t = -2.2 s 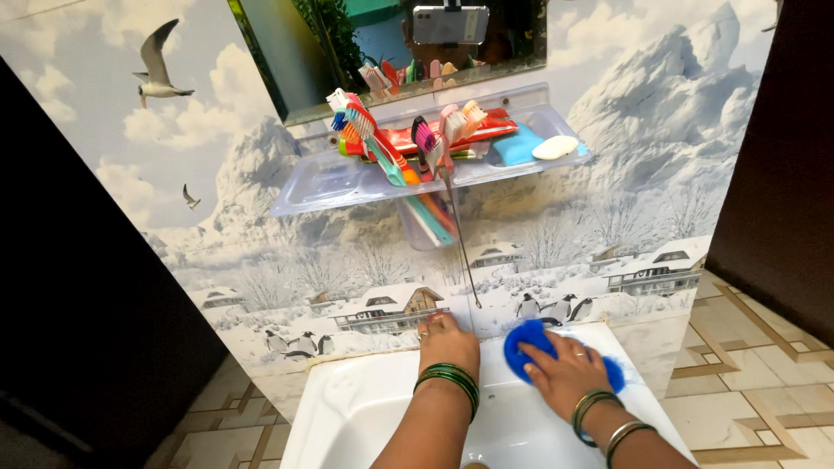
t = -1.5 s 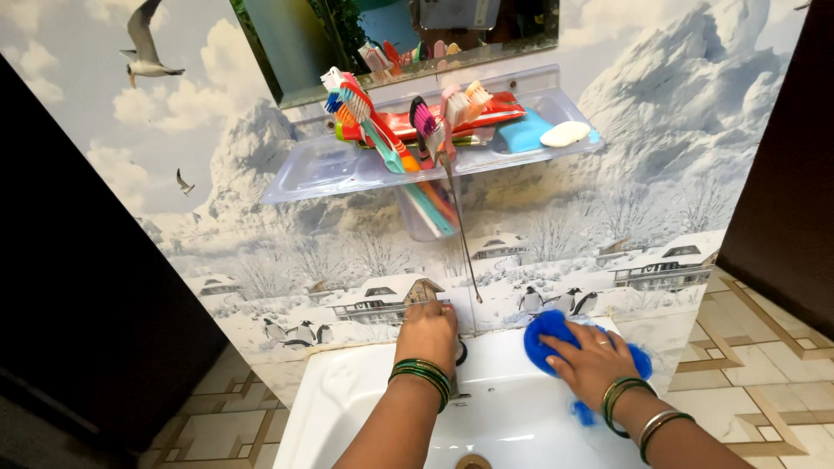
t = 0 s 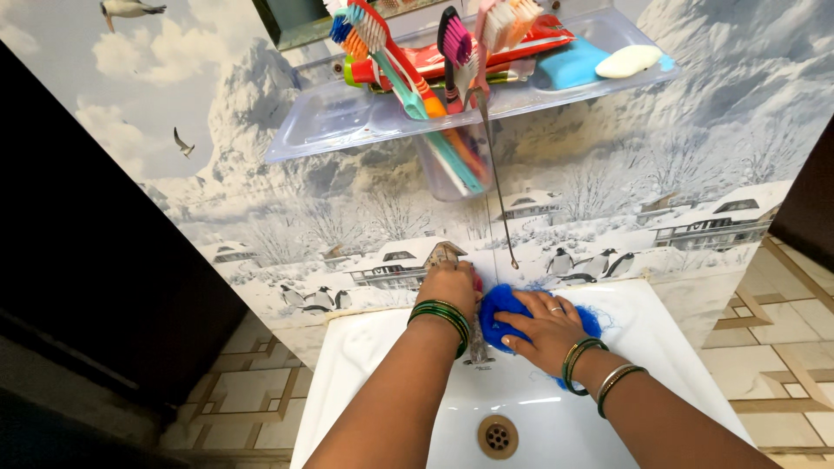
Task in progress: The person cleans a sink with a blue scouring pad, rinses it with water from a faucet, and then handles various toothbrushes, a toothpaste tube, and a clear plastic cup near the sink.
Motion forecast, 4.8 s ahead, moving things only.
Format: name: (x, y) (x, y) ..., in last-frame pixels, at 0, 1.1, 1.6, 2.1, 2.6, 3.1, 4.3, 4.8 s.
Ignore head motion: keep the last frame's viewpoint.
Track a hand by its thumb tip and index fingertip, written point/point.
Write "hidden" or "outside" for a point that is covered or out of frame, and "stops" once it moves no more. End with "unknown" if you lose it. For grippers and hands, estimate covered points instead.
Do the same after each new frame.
blue scouring pad: (512, 317) (531, 313) (528, 397) (437, 459) (519, 439) (515, 449) (483, 419) (505, 433)
left hand: (478, 299)/(462, 274) (482, 294)/(459, 271) (475, 291)/(465, 281) (421, 402)/(407, 353) (440, 454)/(432, 415) (487, 399)/(499, 404) (458, 315)/(437, 278) (468, 295)/(466, 275)
right hand: (506, 343)/(498, 318) (535, 338)/(515, 317) (548, 431)/(520, 412) outside/(459, 444) (501, 464)/(501, 436) (516, 465)/(519, 441) (502, 432)/(484, 402) (528, 436)/(511, 418)

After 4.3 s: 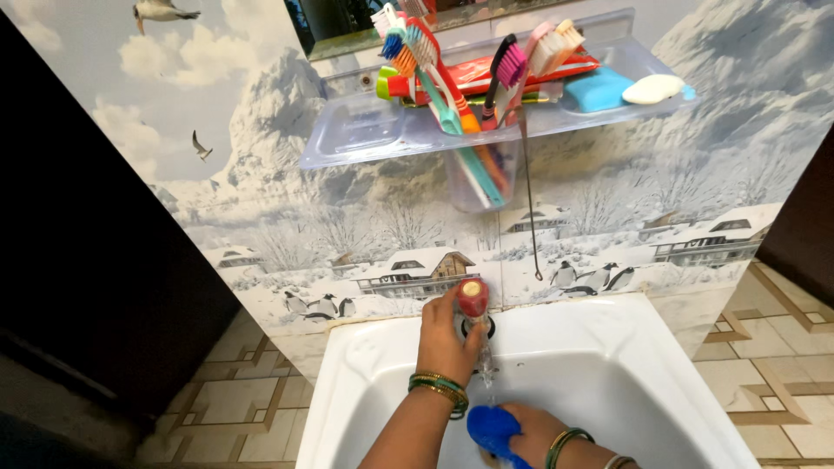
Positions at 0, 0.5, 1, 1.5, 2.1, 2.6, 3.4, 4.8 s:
blue scouring pad: (495, 431) (517, 444) (541, 377) (566, 323) (572, 321) (587, 338) stops
bunch of toothbrushes: (472, 104) (472, 104) (472, 104) (472, 104) (472, 104) (472, 104) (472, 104) (452, 59)
left hand: (478, 326)/(457, 289) (483, 306)/(480, 285) (473, 297)/(482, 280) (478, 321)/(476, 277) (481, 324)/(475, 273) (487, 357)/(480, 286) (505, 168)/(353, 86) (532, 94)/(471, 68)
right hand: (515, 444)/(495, 414) (544, 449)/(525, 430) (563, 396)/(538, 366) (566, 358)/(553, 310) (590, 367)/(561, 308) (575, 393)/(547, 350) (653, 119)/outside (516, 53)/(528, 14)

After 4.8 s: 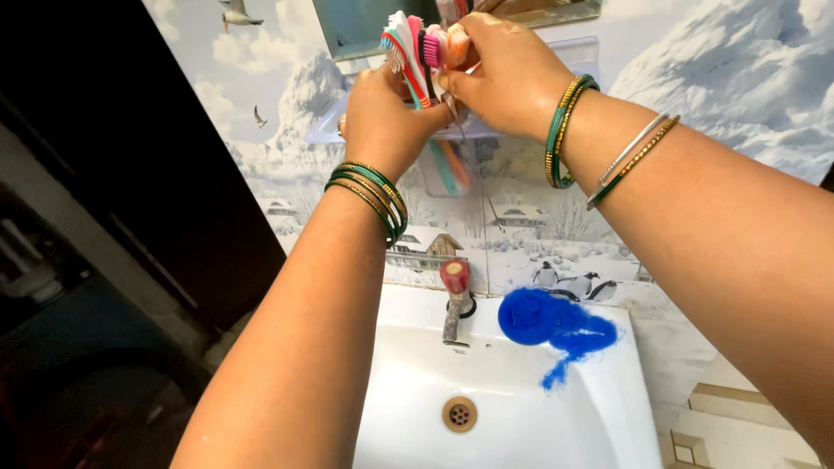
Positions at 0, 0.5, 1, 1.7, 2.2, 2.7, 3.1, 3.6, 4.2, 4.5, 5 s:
bunch of toothbrushes: (427, 78) (440, 85) (415, 87) (298, 49) (416, 390) (442, 390) (443, 391) (443, 394) (445, 399) (443, 394) (440, 387)
red and green toothpaste tubes: (459, 93) (459, 93) (459, 93) (459, 93) (459, 93) (459, 93) (459, 93) (427, 93) (396, 278) (429, 378) (371, 390)
left hand: (457, 108)/(425, 87) (450, 102)/(436, 86) (421, 80)/(411, 73) (296, 19)/(314, 34) (414, 376)/(420, 382) (422, 362)/(414, 363) (399, 193)/(381, 176) (403, 136)/(390, 109) (378, 275)/(420, 257) (417, 355)/(433, 357) (396, 377)/(397, 379)
right hand: (443, 81)/(459, 56) (449, 83)/(452, 38) (445, 101)/(449, 43) (322, 126)/(333, 29) (437, 405)/(419, 374) (468, 388)/(450, 362) (447, 217)/(416, 190) (456, 115)/(455, 97) (424, 292)/(418, 258) (454, 374)/(448, 356) (457, 391)/(450, 374)

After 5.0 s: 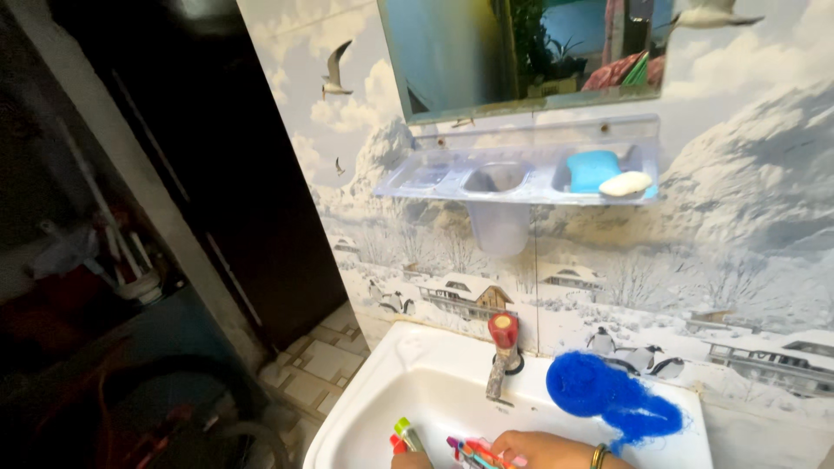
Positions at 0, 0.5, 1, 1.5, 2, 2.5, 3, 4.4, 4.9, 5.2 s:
bunch of toothbrushes: (480, 455) hidden hidden hidden (515, 446) (515, 446) (515, 446) outside outside (497, 465)
red and green toothpaste tubes: (407, 440) (415, 439) (423, 437) (433, 435) stops
left hand: (434, 430)/(434, 431) (463, 392)/(448, 380) (478, 407)/(474, 401) (494, 425)/(497, 418) (486, 419)/(490, 412) (482, 409)/(491, 407) (488, 414)/(492, 408) (425, 431)/(425, 422) (482, 434)/(461, 438) (485, 434)/(485, 425)
right hand: (498, 461)/(492, 440) (491, 426)/(485, 408) (490, 411)/(485, 394) (490, 347)/(488, 330) (496, 329)/(492, 322) (500, 335)/(490, 325) (502, 340)/(491, 335) outside outside outside/(500, 467)

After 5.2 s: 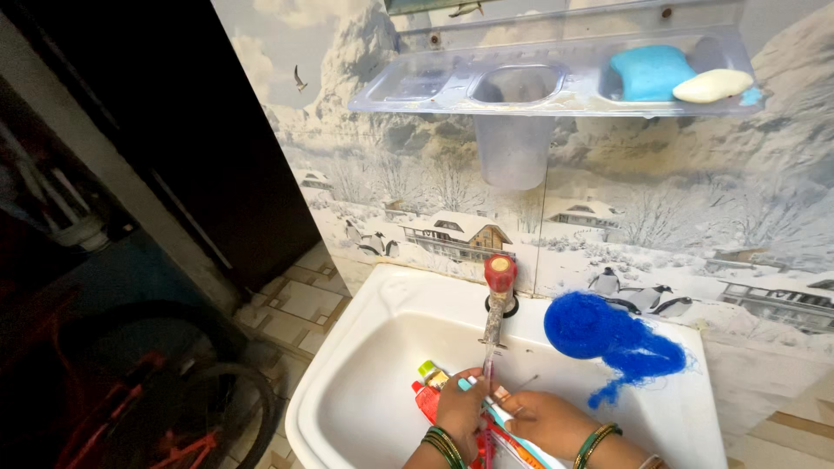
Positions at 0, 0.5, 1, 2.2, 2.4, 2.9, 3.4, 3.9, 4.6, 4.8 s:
clear plastic cup: (515, 146) (515, 146) (511, 150) (482, 392) (483, 396) (478, 391) (474, 390) (471, 381) (497, 11) (502, 9)
left hand: (484, 383)/(483, 372) (483, 301)/(471, 284) (469, 173)/(509, 176) (485, 414)/(472, 381) (487, 413)/(470, 375) (497, 418)/(465, 367) (492, 423)/(457, 362) (475, 412)/(455, 369) (453, 129)/(413, 49) (486, 90)/(459, 53)
right hand: (507, 427)/(502, 414) (567, 294)/(550, 254) (543, 105)/(544, 96) (497, 410)/(498, 360) (495, 416)/(496, 368) (499, 376)/(495, 366) (500, 407)/(486, 372) (487, 391)/(480, 358) outside (525, 29)/outside

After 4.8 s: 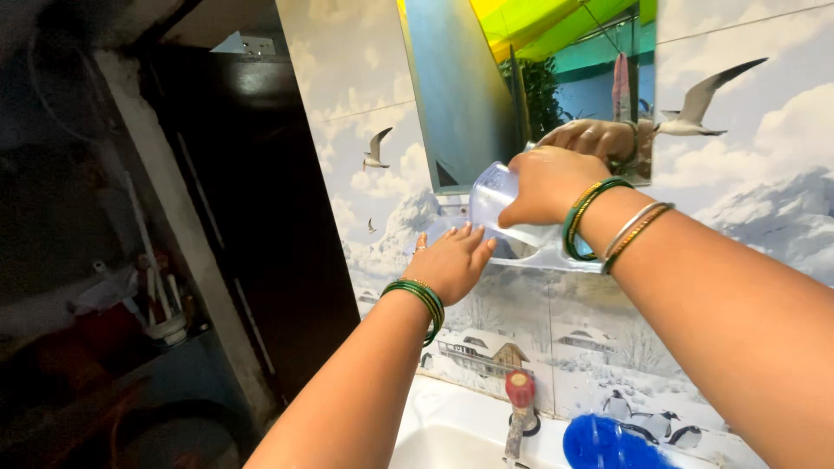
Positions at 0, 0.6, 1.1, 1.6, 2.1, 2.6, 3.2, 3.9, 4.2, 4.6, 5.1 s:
clear plastic cup: (506, 202) (562, 184) (511, 194) (514, 197) (547, 200) (471, 271) outside outside outside (523, 338) outside
left hand: (490, 243)/(479, 223) (533, 233)/(534, 223) (490, 234)/(489, 224) (488, 237)/(490, 232) (522, 237)/(535, 229) (446, 310)/(445, 303) outside outside outside outside outside
right hand: (504, 219)/(519, 172) (575, 212)/(582, 167) (526, 222)/(524, 172) (531, 217)/(510, 168) (578, 216)/(546, 169) (499, 284)/(473, 241) outside outside outside (517, 345)/(534, 313) outside/(525, 462)

